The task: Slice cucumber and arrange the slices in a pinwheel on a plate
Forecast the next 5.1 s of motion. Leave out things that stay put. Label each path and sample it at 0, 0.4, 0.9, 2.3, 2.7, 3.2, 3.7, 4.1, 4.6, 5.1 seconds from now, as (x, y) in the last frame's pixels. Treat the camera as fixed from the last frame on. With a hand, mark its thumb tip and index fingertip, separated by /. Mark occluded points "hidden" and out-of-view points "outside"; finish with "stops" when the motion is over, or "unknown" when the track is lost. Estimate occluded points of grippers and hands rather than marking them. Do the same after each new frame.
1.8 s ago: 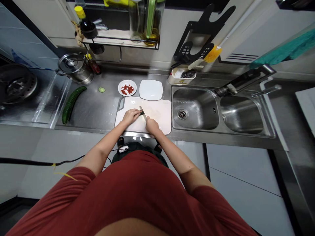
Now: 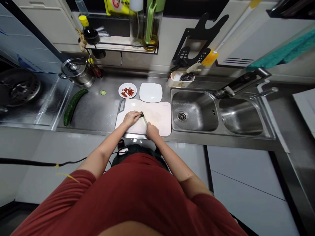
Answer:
kitchen knife with black handle: (146, 121) (143, 115) (145, 119) (145, 119) (146, 122) (147, 125) (148, 126) (151, 124) (155, 121) (157, 121)
left hand: (140, 116)/(142, 114) (140, 116)/(142, 114) (140, 116)/(142, 114) (140, 116)/(142, 114) (140, 116)/(142, 114) (139, 116)/(142, 114) (140, 116)/(142, 114) (139, 116)/(142, 113) (138, 112)/(139, 109) (148, 115)/(147, 113)
right hand: (150, 129)/(148, 127) (147, 123)/(145, 120) (149, 128)/(147, 125) (149, 128)/(147, 124) (149, 130)/(148, 127) (151, 133)/(149, 129) (152, 135)/(150, 131) (155, 131)/(154, 128) (160, 125)/(157, 121) (159, 122)/(157, 117)

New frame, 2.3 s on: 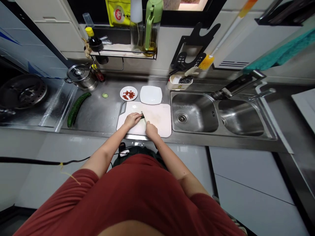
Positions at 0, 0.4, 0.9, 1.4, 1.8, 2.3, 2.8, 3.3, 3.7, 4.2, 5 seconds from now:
kitchen knife with black handle: (145, 121) (146, 123) (148, 126) (149, 127) (152, 125) (155, 122) (157, 122) (157, 122) (158, 122) (159, 121) (157, 118)
thin round cucumber slice: hidden hidden hidden hidden hidden (148, 116) (148, 116) (140, 111) (130, 105) stops
left hand: (140, 118)/(143, 115) (140, 118)/(143, 115) (140, 118)/(143, 115) (141, 118)/(143, 116) (140, 117)/(142, 115) (139, 113)/(140, 110) (149, 116)/(148, 115) (140, 110)/(138, 109) (130, 105)/(129, 106) (130, 104)/(130, 104) (130, 107)/(129, 105)
right hand: (149, 129)/(147, 125) (150, 131)/(148, 128) (151, 133)/(150, 130) (152, 136)/(151, 132) (155, 132)/(154, 129) (160, 126)/(157, 123) (160, 123)/(157, 118) (161, 125)/(158, 120) (162, 126)/(160, 121) (163, 126)/(161, 122) (161, 124)/(160, 121)

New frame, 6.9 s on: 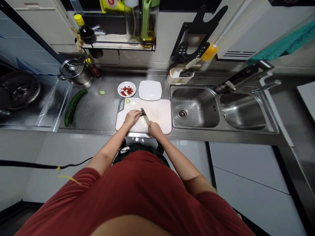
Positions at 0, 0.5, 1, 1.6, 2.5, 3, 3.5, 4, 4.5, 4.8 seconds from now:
kitchen knife with black handle: (147, 120) (146, 118) (143, 112) (145, 117) (145, 116) (144, 115) (143, 113) (145, 118) (143, 115) (143, 114)
right hand: (150, 126)/(149, 125) (150, 124)/(148, 124) (147, 120)/(146, 119) (149, 124)/(147, 123) (148, 124)/(146, 123) unknown

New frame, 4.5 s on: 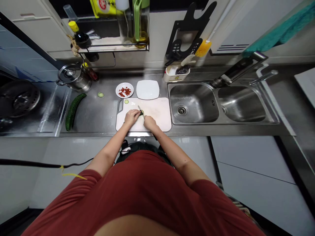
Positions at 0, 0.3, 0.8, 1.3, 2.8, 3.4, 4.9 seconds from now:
kitchen knife with black handle: (142, 114) (142, 113) (144, 117) (140, 110) (145, 120) (148, 125) (158, 115)
right hand: (146, 122)/(144, 121) (146, 121)/(144, 120) (148, 125)/(146, 123) (144, 119)/(143, 118) (149, 128)/(148, 126) (152, 132)/(151, 131) (160, 122)/(160, 119)

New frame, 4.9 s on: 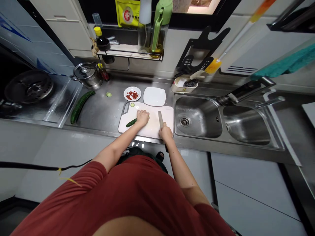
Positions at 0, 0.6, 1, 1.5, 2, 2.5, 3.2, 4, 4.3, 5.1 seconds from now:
kitchen knife with black handle: (161, 122) (162, 122) (161, 122) (161, 122) (161, 122) (158, 120) (148, 118) (149, 124) (149, 123) (146, 115)
left hand: (149, 117)/(149, 116) (136, 107)/(135, 104) (131, 105)/(132, 102) (133, 105)/(134, 105) (134, 106)/(135, 105) (142, 117)/(142, 116) (144, 118)/(145, 117) stops
right hand: (162, 129)/(163, 126) (163, 129)/(163, 126) (163, 129)/(163, 126) (163, 129)/(163, 126) (163, 129)/(163, 126) (159, 127)/(159, 124) (151, 126)/(149, 122) (152, 131)/(150, 127) (151, 129)/(150, 126) (148, 123)/(147, 120)

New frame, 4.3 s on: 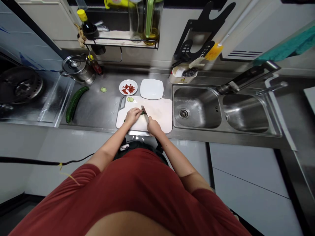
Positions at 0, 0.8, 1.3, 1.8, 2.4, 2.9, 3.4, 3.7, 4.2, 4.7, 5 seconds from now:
kitchen knife with black handle: (147, 117) (143, 110) (144, 112) (144, 112) (143, 111) (144, 114) (143, 112) (142, 109) (144, 116) (143, 111) (142, 110)
right hand: (150, 124)/(148, 121) (147, 118)/(145, 114) (147, 121)/(146, 117) (147, 121)/(145, 117) (147, 120)/(145, 117) (148, 122)/(146, 119) (147, 121)/(145, 117) (145, 117)/(144, 114) (149, 124)/(147, 121) (146, 120)/(145, 117) (145, 118)/(144, 114)

